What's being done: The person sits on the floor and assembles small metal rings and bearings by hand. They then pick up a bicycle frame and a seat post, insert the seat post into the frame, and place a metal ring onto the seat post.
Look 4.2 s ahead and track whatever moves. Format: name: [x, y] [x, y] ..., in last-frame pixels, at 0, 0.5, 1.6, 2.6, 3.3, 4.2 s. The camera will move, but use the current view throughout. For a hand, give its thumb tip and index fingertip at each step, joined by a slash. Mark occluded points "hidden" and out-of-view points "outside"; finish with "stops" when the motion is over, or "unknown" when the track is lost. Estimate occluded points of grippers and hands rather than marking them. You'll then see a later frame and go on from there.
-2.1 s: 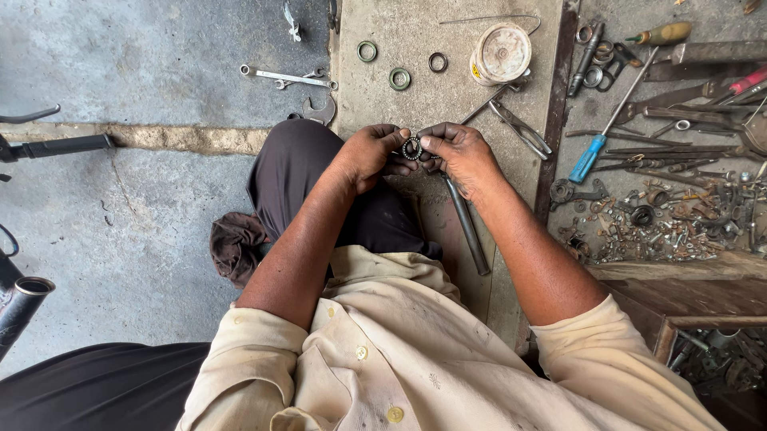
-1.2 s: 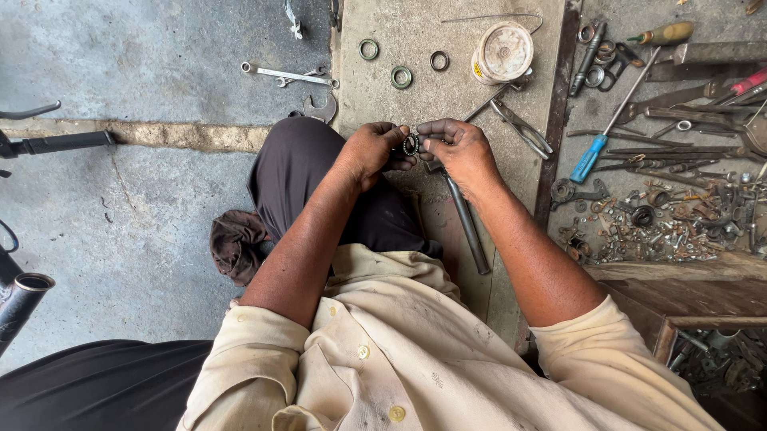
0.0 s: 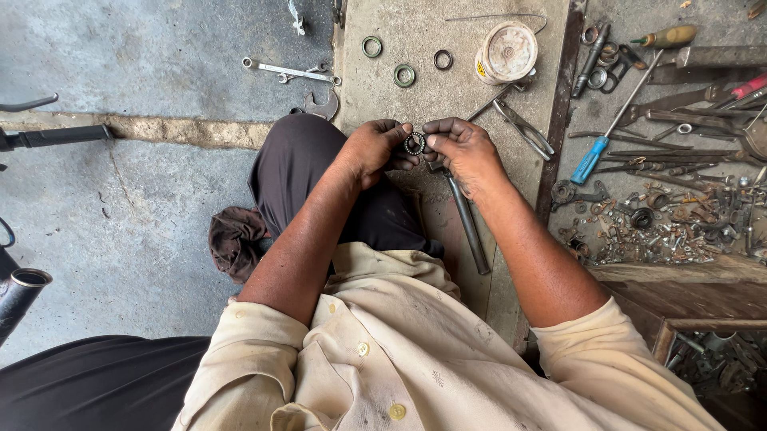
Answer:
metal bearing cup ring: [415, 142] [402, 118] [399, 123] stops
metal bearing cup ring: [372, 47] [372, 47] [376, 61] [405, 133] [405, 130] [406, 139]
handful of small steel bearing balls: hidden [451, 153] [457, 125] hidden hidden hidden
left hand: [407, 124]/[414, 136] [407, 111]/[401, 113] [398, 73]/[376, 57] [400, 125]/[407, 133] [400, 121]/[404, 129] [405, 127]/[408, 132]
right hand: [429, 141]/[425, 130] [450, 130]/[441, 130] [460, 100]/[444, 108] [430, 139]/[427, 131] [419, 122]/[415, 116] [417, 134]/[412, 128]

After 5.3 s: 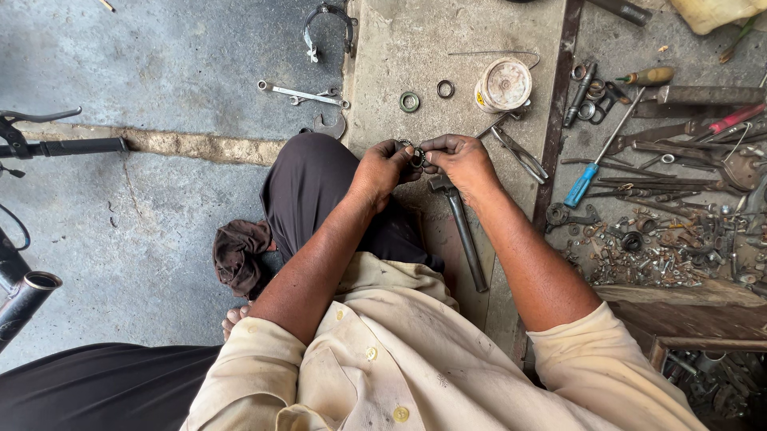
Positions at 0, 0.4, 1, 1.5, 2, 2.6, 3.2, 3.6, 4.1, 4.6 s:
right hand: [428, 155]/[424, 148] [429, 155]/[426, 148] [435, 156]/[426, 148] [429, 167]/[424, 159] [426, 165]/[422, 158] [428, 163]/[427, 158] [428, 166]/[426, 155] [429, 162]/[427, 156] [434, 156]/[433, 152] [446, 166]/[437, 160]

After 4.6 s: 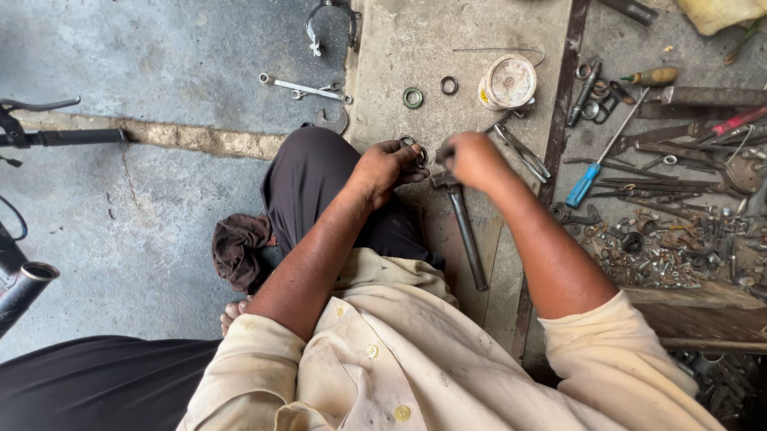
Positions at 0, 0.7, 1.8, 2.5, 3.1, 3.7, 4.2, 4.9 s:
metal bearing cup ring: [421, 157] [422, 157] [422, 160] [422, 159] [421, 162] [420, 161] [421, 160] [274, 178]
left hand: [416, 143]/[420, 153] [417, 144]/[419, 153] [415, 143]/[421, 153] [415, 142]/[422, 153] [416, 142]/[422, 155] [419, 142]/[421, 155] [417, 140]/[422, 153] [248, 175]/[264, 172]
right hand: [448, 163]/[440, 157] [431, 154]/[423, 147] [432, 156]/[428, 150] [432, 156]/[430, 149] [435, 160]/[427, 151] [431, 159]/[429, 151] [431, 155]/[428, 148] [422, 183]/[418, 181]

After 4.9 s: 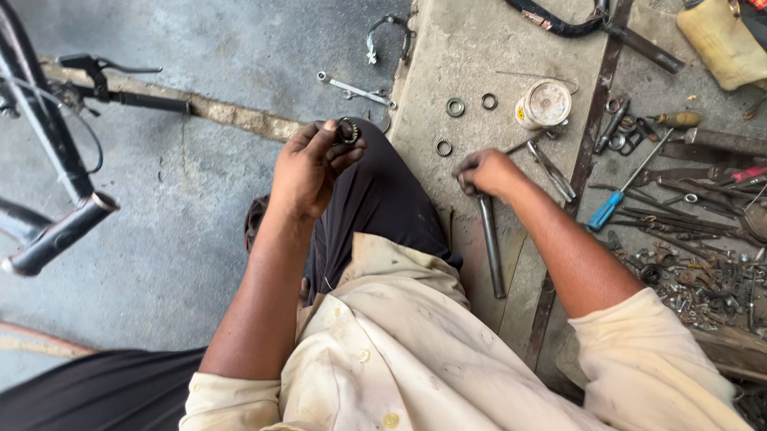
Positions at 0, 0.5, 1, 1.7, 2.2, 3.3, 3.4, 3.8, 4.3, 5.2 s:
metal bearing cup ring: [346, 131] [275, 198] [316, 222] [437, 166] stops
left hand: [327, 122]/[338, 125] [250, 199]/[263, 196] [292, 215]/[303, 210] [439, 143]/[444, 160] [439, 138]/[438, 158] [428, 137]/[435, 152] [426, 140]/[433, 152] [428, 142]/[432, 153] [432, 140]/[437, 155] [435, 142]/[434, 157]
right hand: [460, 176]/[456, 175] [447, 189]/[441, 185] [439, 180]/[435, 175] [450, 164]/[446, 156] [443, 158]/[441, 152] [449, 157]/[447, 147] [456, 156]/[454, 148] [470, 176]/[464, 175] [449, 155]/[443, 146] [448, 156]/[441, 142]

